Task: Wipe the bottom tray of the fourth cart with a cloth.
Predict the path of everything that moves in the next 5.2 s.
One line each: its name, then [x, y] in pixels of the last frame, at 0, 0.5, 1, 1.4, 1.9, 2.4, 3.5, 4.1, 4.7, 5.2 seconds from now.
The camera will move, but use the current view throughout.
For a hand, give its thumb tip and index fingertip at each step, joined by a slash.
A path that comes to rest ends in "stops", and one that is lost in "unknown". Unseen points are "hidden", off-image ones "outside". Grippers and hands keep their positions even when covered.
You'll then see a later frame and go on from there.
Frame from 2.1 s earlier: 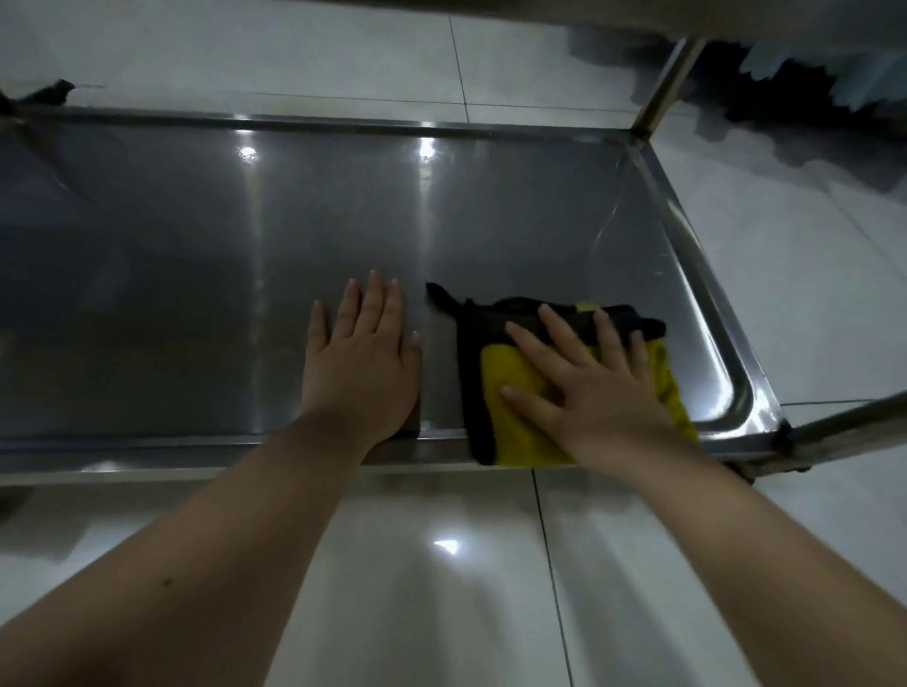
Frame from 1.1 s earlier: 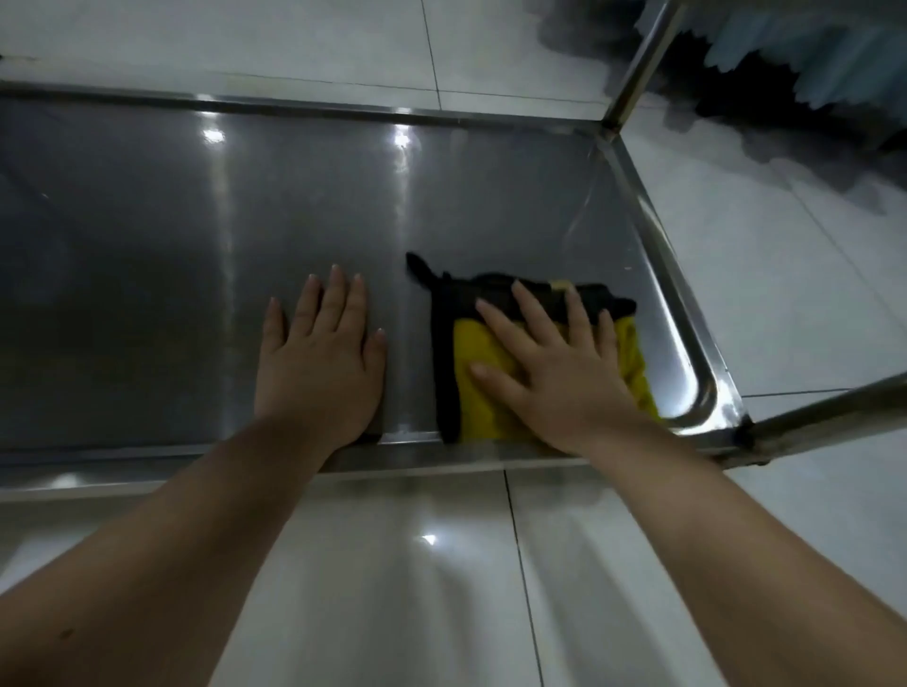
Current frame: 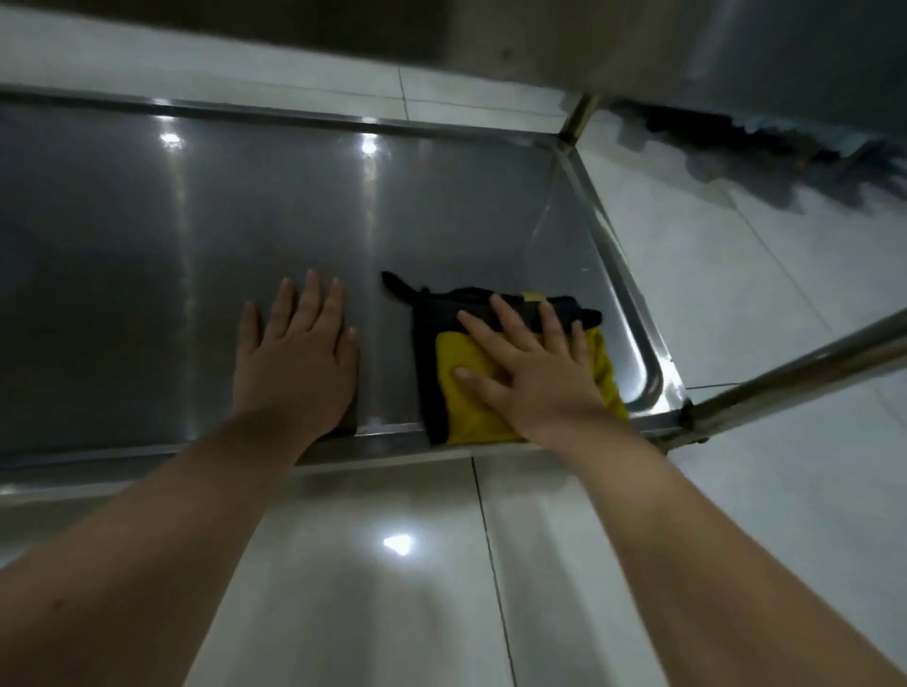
yellow and black cleaning cloth: [516, 365] [603, 346] [441, 354] [311, 277] [346, 379] [365, 305] [338, 287] [378, 304] [496, 388] [530, 296]
left hand: [345, 326]/[330, 275] [176, 330]/[180, 285] [174, 329]/[172, 269] [177, 332]/[161, 272] [180, 331]/[163, 269] [173, 334]/[153, 272] [199, 335]/[179, 275] [225, 348]/[208, 287] [380, 353]/[364, 301] [402, 361]/[386, 306]
right hand: [465, 366]/[472, 307] [541, 340]/[563, 294] [373, 357]/[393, 297] [230, 270]/[258, 220] [280, 389]/[295, 316] [297, 309]/[322, 255] [255, 287]/[291, 234] [306, 305]/[325, 248] [429, 404]/[437, 337] [475, 300]/[483, 254]

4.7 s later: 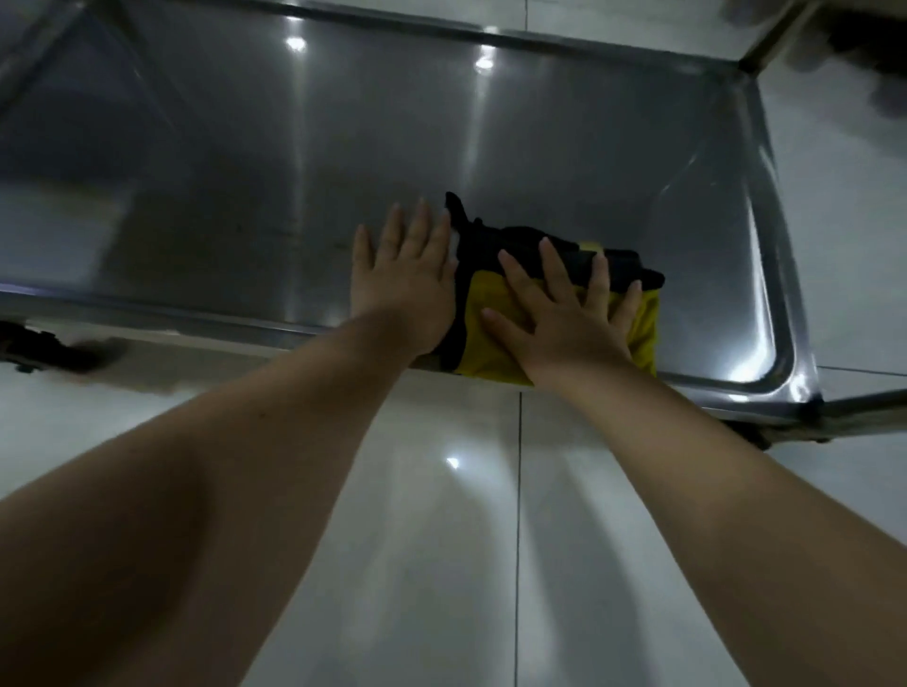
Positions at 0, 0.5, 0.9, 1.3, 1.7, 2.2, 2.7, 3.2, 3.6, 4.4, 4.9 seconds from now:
yellow and black cleaning cloth: [553, 306] [613, 223] [652, 188] [717, 301] [556, 305] [370, 267] [314, 278] [310, 169] [276, 252] [257, 267] [81, 271]
left hand: [449, 254]/[442, 203] [467, 265]/[463, 211] [463, 265]/[461, 215] [469, 269]/[463, 219] [336, 241]/[347, 199] [198, 216]/[210, 167] [191, 214]/[196, 162] [188, 209]/[193, 156] [180, 212]/[188, 158] [182, 195]/[191, 132] [138, 265]/[138, 200]
right hand: [485, 307]/[505, 248] [552, 217]/[572, 172] [598, 178]/[620, 134] [647, 295]/[674, 243] [486, 308]/[519, 248] [295, 264]/[332, 204] [245, 282]/[284, 222] [240, 169]/[279, 124] [195, 250]/[230, 193] [304, 219]/[334, 174] [304, 267]/[339, 215]

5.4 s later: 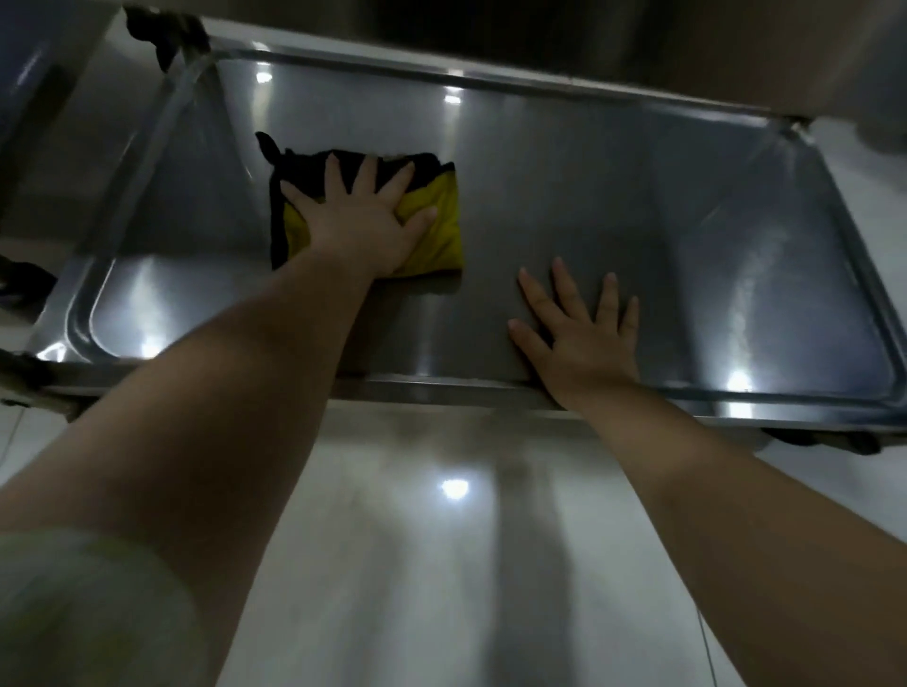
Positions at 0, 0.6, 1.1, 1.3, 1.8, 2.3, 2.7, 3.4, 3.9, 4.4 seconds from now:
yellow and black cleaning cloth: [366, 215] [285, 352] [265, 179] [235, 252] [229, 218] [223, 319] [470, 313] [447, 331] [459, 205] [433, 321]
left hand: [435, 212]/[409, 166] [355, 343]/[327, 278] [327, 180]/[309, 132] [302, 245]/[278, 191] [303, 217]/[277, 166] [304, 316]/[274, 249] [536, 319]/[509, 259] [523, 339]/[489, 275] [525, 214]/[498, 165] [500, 337]/[475, 268]
right hand: [514, 321]/[525, 269] [410, 280]/[419, 235] [409, 290]/[419, 237] [405, 287]/[418, 235] [403, 286]/[418, 238] [530, 293]/[535, 246] [558, 302]/[564, 257] [555, 303]/[564, 256] [554, 301]/[561, 253] [660, 304]/[650, 262]

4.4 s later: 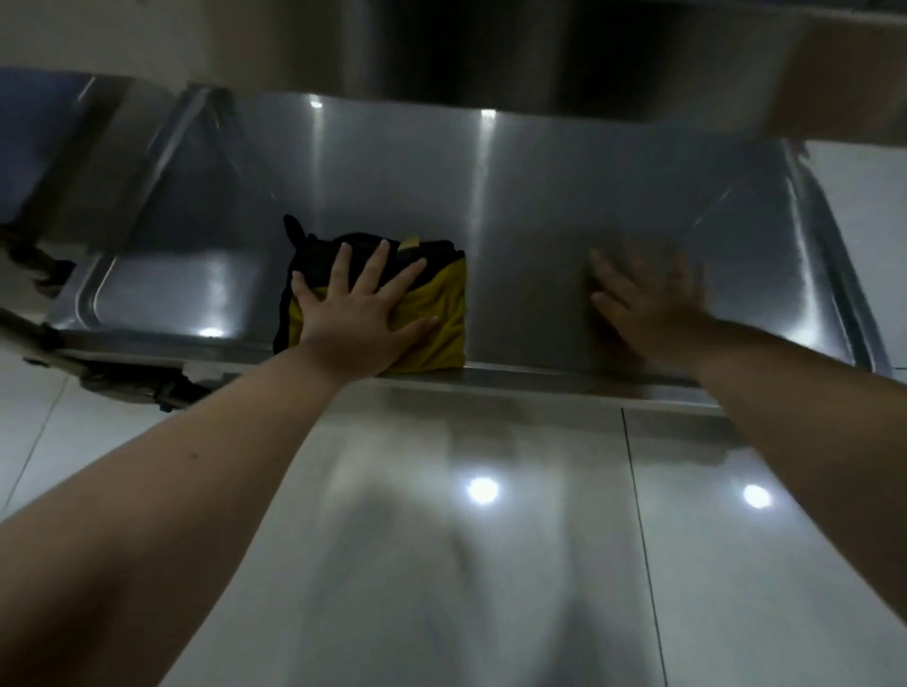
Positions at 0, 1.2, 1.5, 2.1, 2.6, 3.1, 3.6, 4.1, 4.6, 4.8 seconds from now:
yellow and black cleaning cloth: [374, 303] [525, 315] [545, 313] [726, 334] [718, 359] [721, 364] [809, 433] hidden hidden hidden
left hand: [432, 318]/[418, 257] [590, 319]/[560, 264] [607, 318]/[575, 265] [799, 360]/[783, 298] [793, 376]/[762, 316] [697, 348]/[693, 293] [732, 434]/[736, 392] unknown
right hand: [599, 290]/[595, 250] [707, 310]/[718, 272] [824, 320]/[844, 294] [834, 315]/[851, 285] [828, 310]/[847, 286] [737, 342]/[735, 302] [901, 475]/[880, 420] unknown

